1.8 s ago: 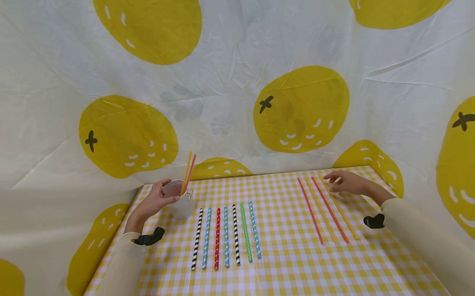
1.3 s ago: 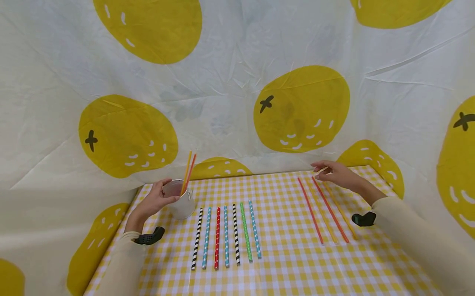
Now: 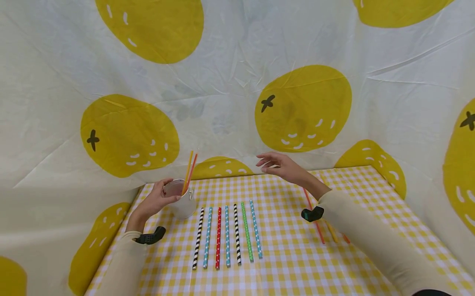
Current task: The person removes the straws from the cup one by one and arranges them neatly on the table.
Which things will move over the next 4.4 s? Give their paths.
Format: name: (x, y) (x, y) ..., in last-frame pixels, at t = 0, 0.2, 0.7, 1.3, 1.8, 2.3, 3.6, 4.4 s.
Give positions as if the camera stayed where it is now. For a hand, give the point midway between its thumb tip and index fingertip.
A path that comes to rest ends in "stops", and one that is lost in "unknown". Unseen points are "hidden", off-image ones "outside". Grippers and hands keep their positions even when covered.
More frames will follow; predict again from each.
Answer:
yellow plastic straw: (188, 172) (188, 172) (188, 172) (188, 172) (188, 172) (188, 172) (220, 156) (249, 162)
right hand: (264, 164) (257, 163) (236, 164) (215, 166) (201, 170) (203, 172) (240, 147) (258, 147)

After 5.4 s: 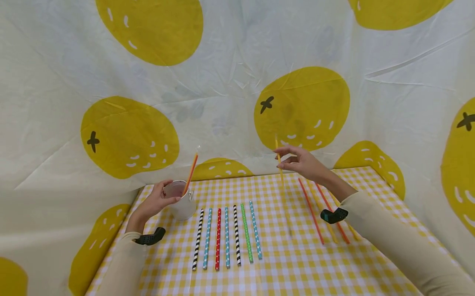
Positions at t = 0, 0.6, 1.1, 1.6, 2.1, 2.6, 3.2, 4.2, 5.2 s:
yellow plastic straw: (281, 174) (298, 176) (313, 178) (328, 181) (346, 189) (351, 206) stops
right hand: (282, 159) (299, 163) (314, 166) (327, 167) (340, 173) (341, 185) (341, 193) (342, 192) (308, 171)

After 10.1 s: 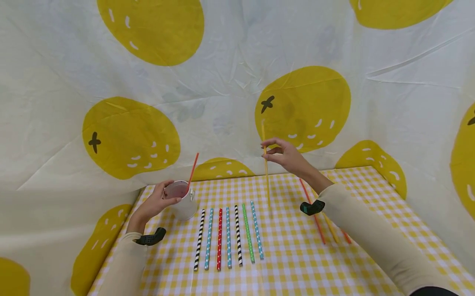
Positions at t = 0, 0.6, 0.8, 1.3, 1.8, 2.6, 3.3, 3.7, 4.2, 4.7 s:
yellow straw with clear wrapper tip: (266, 163) (287, 170) (294, 171) (319, 177) (342, 179) (360, 197) (360, 206) stops
right hand: (267, 152) (288, 156) (295, 157) (317, 160) (340, 166) (353, 183) (354, 195) (353, 195) (351, 192) (334, 180)

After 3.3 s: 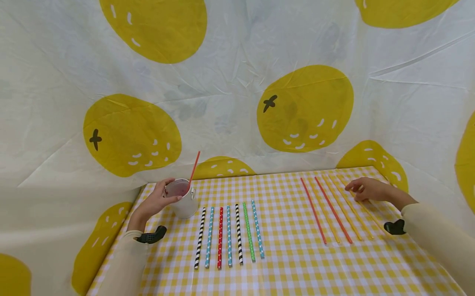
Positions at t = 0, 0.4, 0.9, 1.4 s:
right hand: (355, 195) (354, 195) (352, 192) (335, 180)

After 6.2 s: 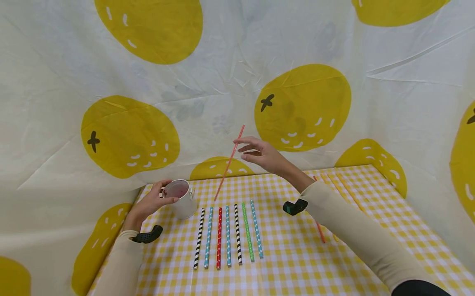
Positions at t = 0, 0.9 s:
red plastic straw: (229, 163) (275, 181)
right hand: (242, 150) (276, 157)

